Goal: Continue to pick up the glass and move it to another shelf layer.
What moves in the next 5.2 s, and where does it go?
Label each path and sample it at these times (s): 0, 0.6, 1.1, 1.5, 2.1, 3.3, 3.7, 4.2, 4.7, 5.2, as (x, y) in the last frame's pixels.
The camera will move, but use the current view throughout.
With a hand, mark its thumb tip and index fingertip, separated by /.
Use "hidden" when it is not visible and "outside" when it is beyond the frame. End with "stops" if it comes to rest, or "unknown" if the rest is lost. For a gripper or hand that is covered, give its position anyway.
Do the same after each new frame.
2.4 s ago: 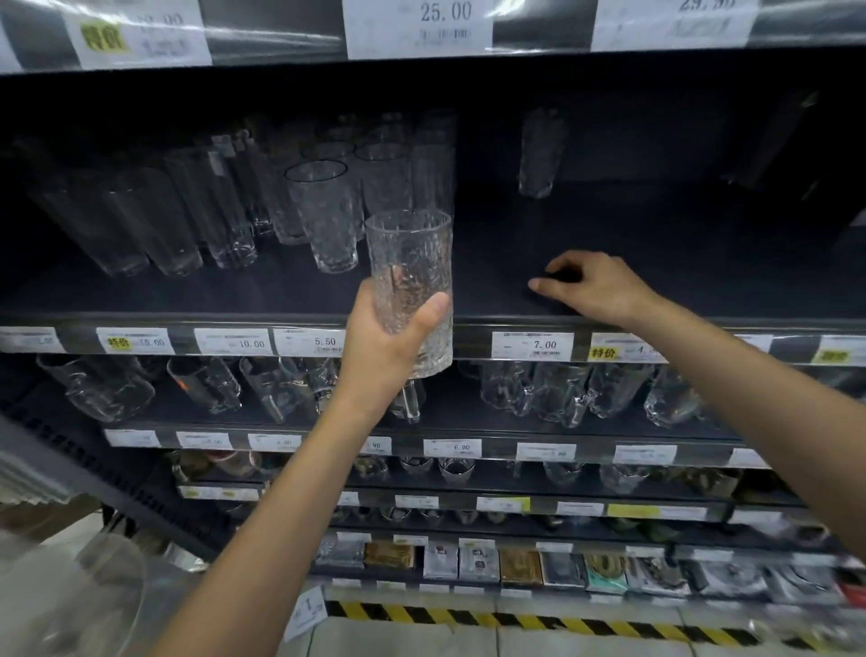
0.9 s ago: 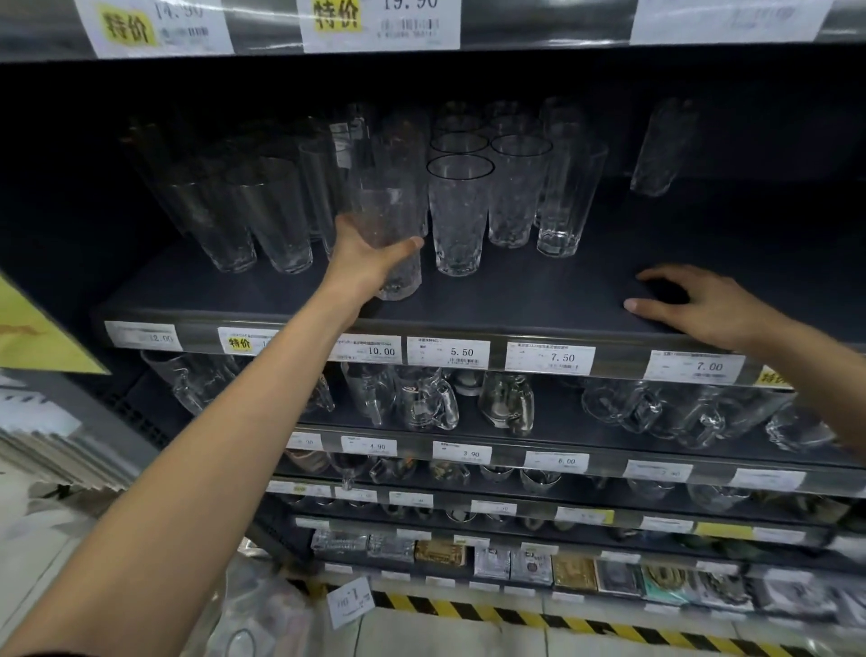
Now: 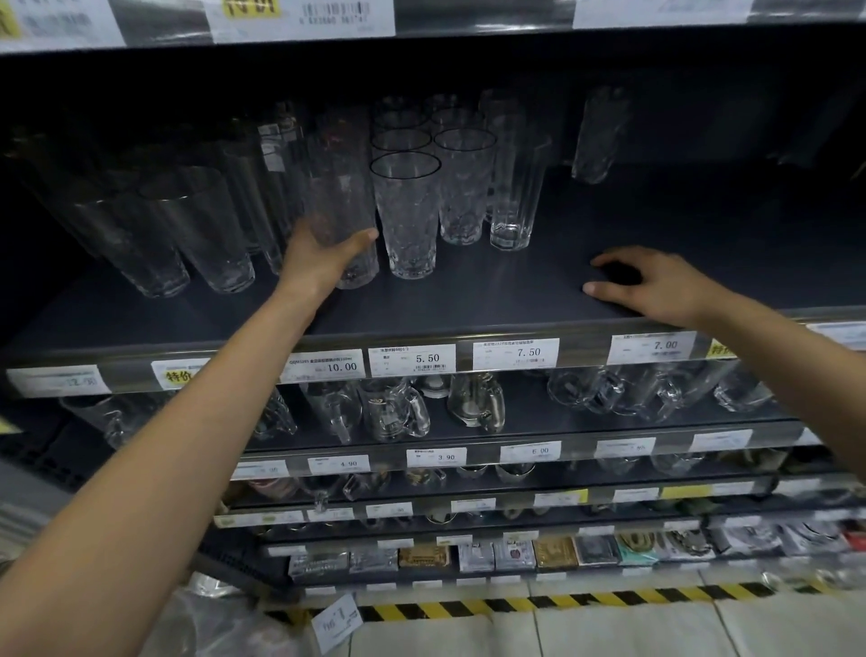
dark-rimmed patterned glass: (601, 135) (601, 135) (601, 135) (601, 135) (601, 135) (592, 127) (600, 133) (670, 159) (607, 216) (487, 261)
tall clear glass with red sticker: outside outside outside outside outside (840, 101) (840, 107) (839, 142) (790, 192) (729, 262)
left hand: (377, 229)/(335, 211) (379, 231)/(336, 216) (381, 227)/(335, 218) (379, 232)/(339, 225) (593, 231)/(578, 240) (618, 142)/(582, 140) (632, 145)/(583, 140) (701, 181)/(679, 175) (650, 232)/(640, 209) (539, 283)/(510, 253)
right hand: (586, 288)/(590, 265) (587, 286)/(591, 265) (587, 287)/(590, 266) (589, 286)/(591, 265) (728, 220)/(726, 216) (793, 130)/(824, 129) (791, 138)/(824, 133) (782, 169)/(785, 155) (725, 220)/(726, 203) (653, 296)/(677, 252)

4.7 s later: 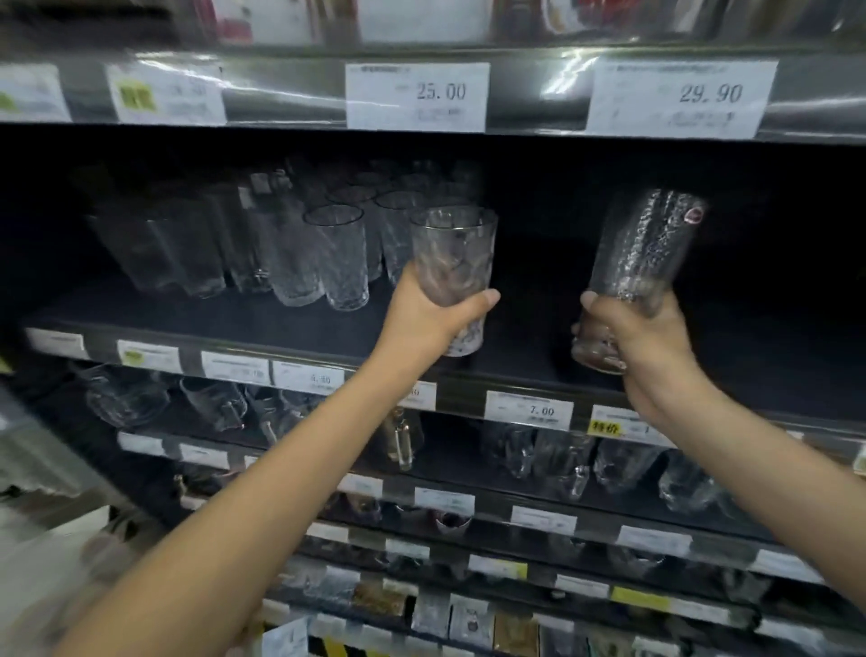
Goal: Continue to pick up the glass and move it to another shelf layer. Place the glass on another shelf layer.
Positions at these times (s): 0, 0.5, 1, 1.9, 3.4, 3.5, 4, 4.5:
dark-rimmed patterned glass: (453, 276) (334, 298) (372, 287) (396, 269) (393, 271) (393, 271) (393, 271) hidden
tall clear glass with red sticker: (633, 278) (489, 329) (470, 317) (509, 302) (409, 306) (341, 307) (25, 270) outside
left hand: (494, 296)/(476, 274) (375, 324)/(347, 294) (391, 303)/(360, 282) (428, 289)/(380, 277) (299, 280)/(284, 295) (251, 289)/(238, 304) (79, 334)/(63, 307) (77, 342)/(54, 321)
right hand: (583, 297)/(608, 283) (455, 351)/(503, 316) (443, 346)/(484, 305) (475, 331)/(505, 296) (396, 342)/(430, 295) (343, 343)/(378, 297) (71, 315)/(113, 272) outside/(50, 233)

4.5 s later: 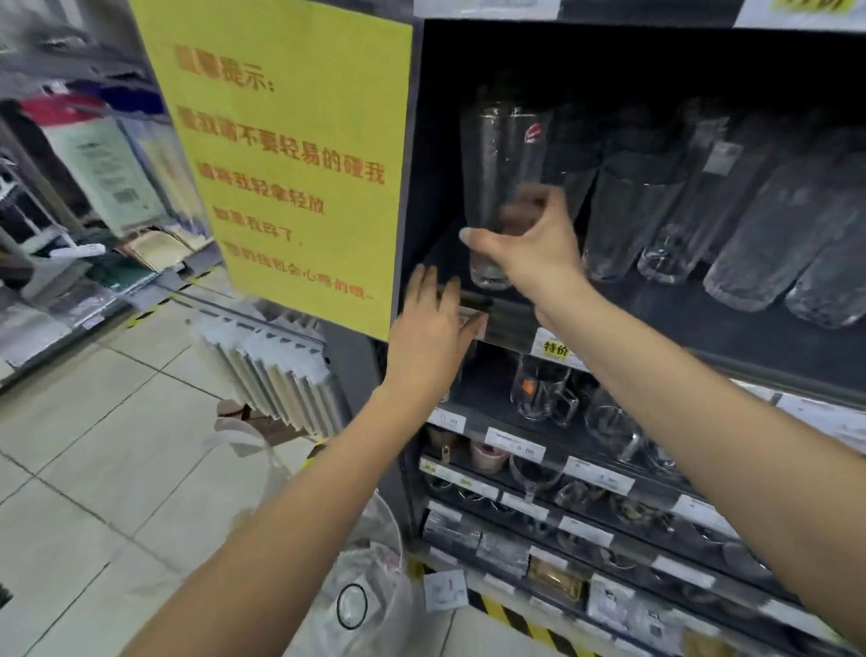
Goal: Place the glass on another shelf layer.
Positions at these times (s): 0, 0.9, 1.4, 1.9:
tall clear glass with red sticker: (503, 194) (471, 183) stops
left hand: (477, 319)/(443, 290) (469, 326)/(422, 288) (471, 321)/(425, 282) (473, 313)/(425, 273)
right hand: (462, 224)/(515, 191) (442, 218)/(493, 191) (436, 215)/(488, 190) (431, 211)/(484, 192)

